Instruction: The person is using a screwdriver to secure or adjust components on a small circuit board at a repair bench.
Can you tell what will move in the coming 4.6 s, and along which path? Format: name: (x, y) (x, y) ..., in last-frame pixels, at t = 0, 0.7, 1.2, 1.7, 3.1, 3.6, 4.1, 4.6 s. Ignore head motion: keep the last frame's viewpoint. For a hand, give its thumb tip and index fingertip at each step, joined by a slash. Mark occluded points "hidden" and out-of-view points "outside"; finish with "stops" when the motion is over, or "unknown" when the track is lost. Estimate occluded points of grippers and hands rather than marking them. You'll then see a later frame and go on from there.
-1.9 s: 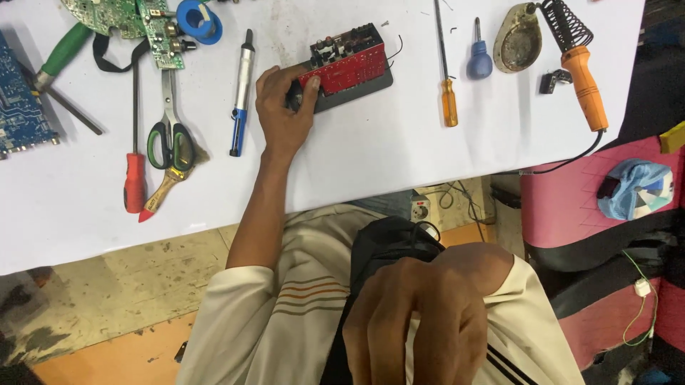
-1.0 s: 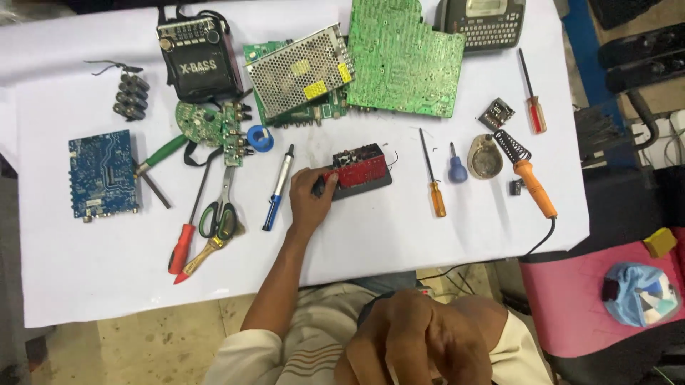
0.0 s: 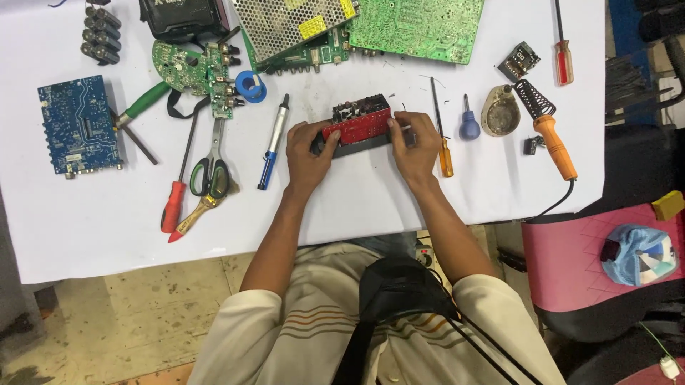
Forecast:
left hand: (338, 133)/(332, 125) (339, 134)/(332, 127) (340, 134)/(333, 127) (340, 134)/(334, 126) (340, 132)/(333, 125) (340, 132)/(334, 124) (340, 132)/(333, 126) (352, 127)/(334, 109)
right hand: (390, 118)/(394, 116) (390, 117)/(391, 121) (395, 117)/(396, 116) (392, 121)/(394, 119) (394, 118)/(393, 120) (392, 117)/(393, 119) (392, 117)/(393, 119) (444, 150)/(449, 138)

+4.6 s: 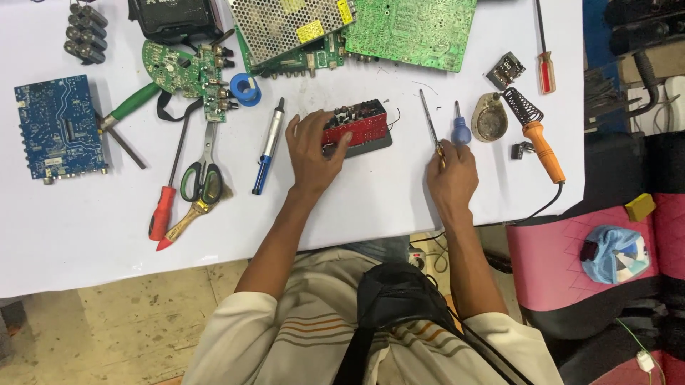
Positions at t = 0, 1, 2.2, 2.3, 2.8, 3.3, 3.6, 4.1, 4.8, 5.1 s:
red circuit board assembly: (355, 124) (371, 117) (375, 118) (375, 119) (376, 120) (375, 121) (374, 121) (373, 121) (372, 122) (364, 124)
yellow-handled screwdriver: (438, 147) (419, 167) (436, 163) (435, 160) (429, 152) (430, 142) (432, 139) (447, 142) (446, 146) (436, 159)
left hand: (350, 132)/(333, 114) (378, 120)/(376, 109) (380, 120)/(378, 109) (380, 120)/(378, 110) (381, 122)/(379, 111) (384, 120)/(379, 113) (384, 120)/(377, 113) (383, 121)/(377, 114) (381, 121)/(377, 114) (364, 123)/(360, 101)
right hand: (439, 155)/(444, 144) (424, 183)/(411, 169) (432, 175)/(434, 162) (432, 169)/(432, 158) (432, 160)/(436, 151) (446, 154)/(445, 139) (437, 162)/(456, 158) (449, 175)/(463, 154) (440, 165)/(464, 153) (455, 173)/(488, 162)

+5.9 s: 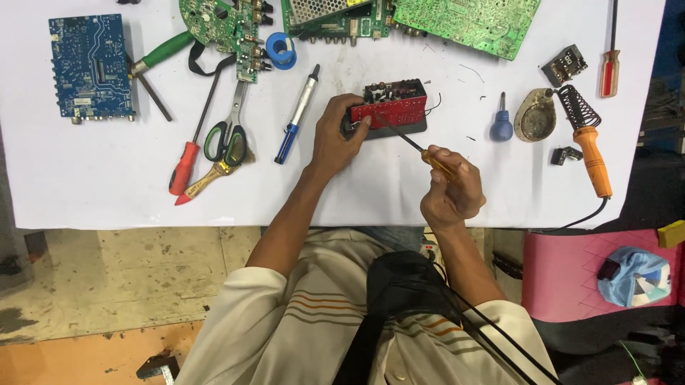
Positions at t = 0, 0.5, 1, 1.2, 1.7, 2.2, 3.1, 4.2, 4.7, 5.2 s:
yellow-handled screwdriver: (424, 154) (420, 154) (418, 154) (416, 154) (414, 158) (397, 162) (391, 166) (465, 133) (464, 167) (464, 167)
right hand: (440, 172)/(460, 166) (437, 174)/(457, 169) (436, 175)/(455, 172) (432, 175)/(448, 172) (418, 177)/(434, 178) (398, 184)/(394, 196) (391, 194)/(390, 202) (476, 151)/(484, 149) (421, 110)/(427, 97) (425, 104)/(426, 102)

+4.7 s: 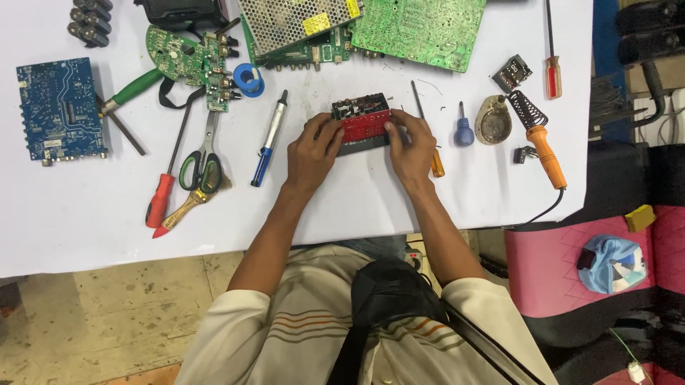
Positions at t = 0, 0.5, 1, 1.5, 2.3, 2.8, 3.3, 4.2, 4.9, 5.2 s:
left hand: (342, 130)/(339, 124) (344, 132)/(339, 127) (333, 125)/(331, 122) (333, 127)/(330, 122) (334, 129)/(328, 118) (334, 124)/(327, 118) (335, 118)/(329, 116) (337, 89)/(330, 83) (330, 88)/(325, 93) (333, 88)/(333, 88)
right hand: (388, 124)/(392, 111) (390, 118)/(391, 116) (387, 113)/(388, 115) (387, 106)/(390, 110) (389, 105)/(389, 107) (388, 108)/(390, 106) (385, 110)/(390, 109) (392, 91)/(386, 85) (399, 84)/(391, 79) (399, 91)/(395, 86)

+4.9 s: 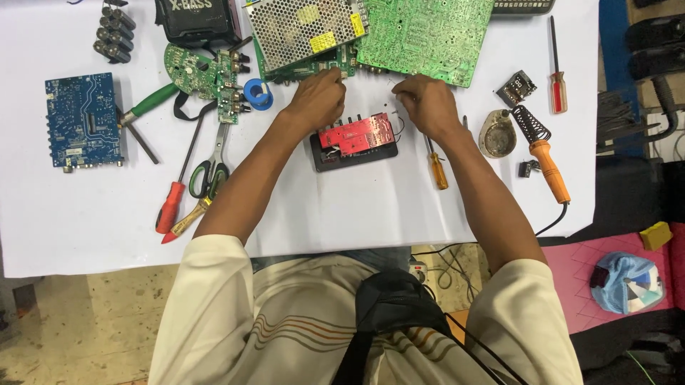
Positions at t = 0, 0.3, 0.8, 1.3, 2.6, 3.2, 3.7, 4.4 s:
red circuit board assembly: (356, 136) (356, 136) (355, 136) (357, 137) (359, 143) (364, 151) (368, 143) (361, 137)
left hand: (335, 100)/(331, 104) (338, 100)/(338, 100) (335, 161)/(329, 122) (340, 159)/(329, 129) (347, 163)/(336, 142) (350, 178)/(342, 156) (356, 153)/(352, 127) (352, 150)/(344, 125)
right hand: (403, 96)/(395, 91) (402, 103)/(397, 98) (384, 150)/(371, 118) (381, 152)/(370, 119) (381, 158)/(379, 143) (378, 157)/(382, 162) (379, 151)/(380, 157) (380, 149)/(375, 151)

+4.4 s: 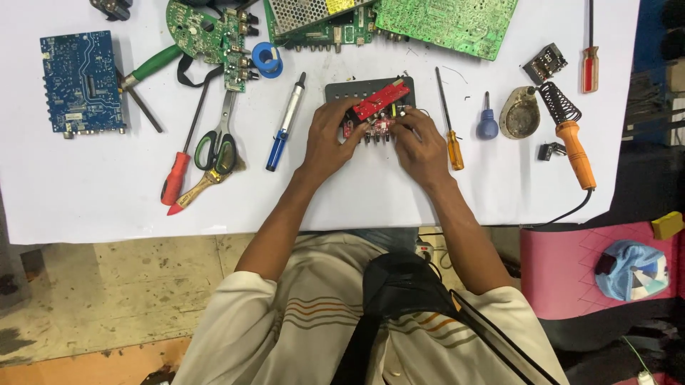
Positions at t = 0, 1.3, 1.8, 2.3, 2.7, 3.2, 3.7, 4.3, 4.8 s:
yellow-handled screwdriver: (449, 132) (451, 110) (456, 128) (437, 137) stops
left hand: (366, 126)/(359, 99) (366, 133)/(359, 103) (366, 133)/(357, 104) (365, 133)/(358, 104) (368, 135)/(362, 105) (369, 139)/(361, 106) (369, 142)/(357, 106) (362, 142)/(349, 107) (361, 146)/(342, 107)
right hand: (395, 127)/(390, 128) (438, 126)/(435, 120) (456, 152)/(467, 136) (487, 139)/(495, 130) (540, 140)/(553, 143) (498, 136)/(522, 130) (455, 140)/(470, 128) (380, 118)/(369, 100) (369, 99)/(363, 92)

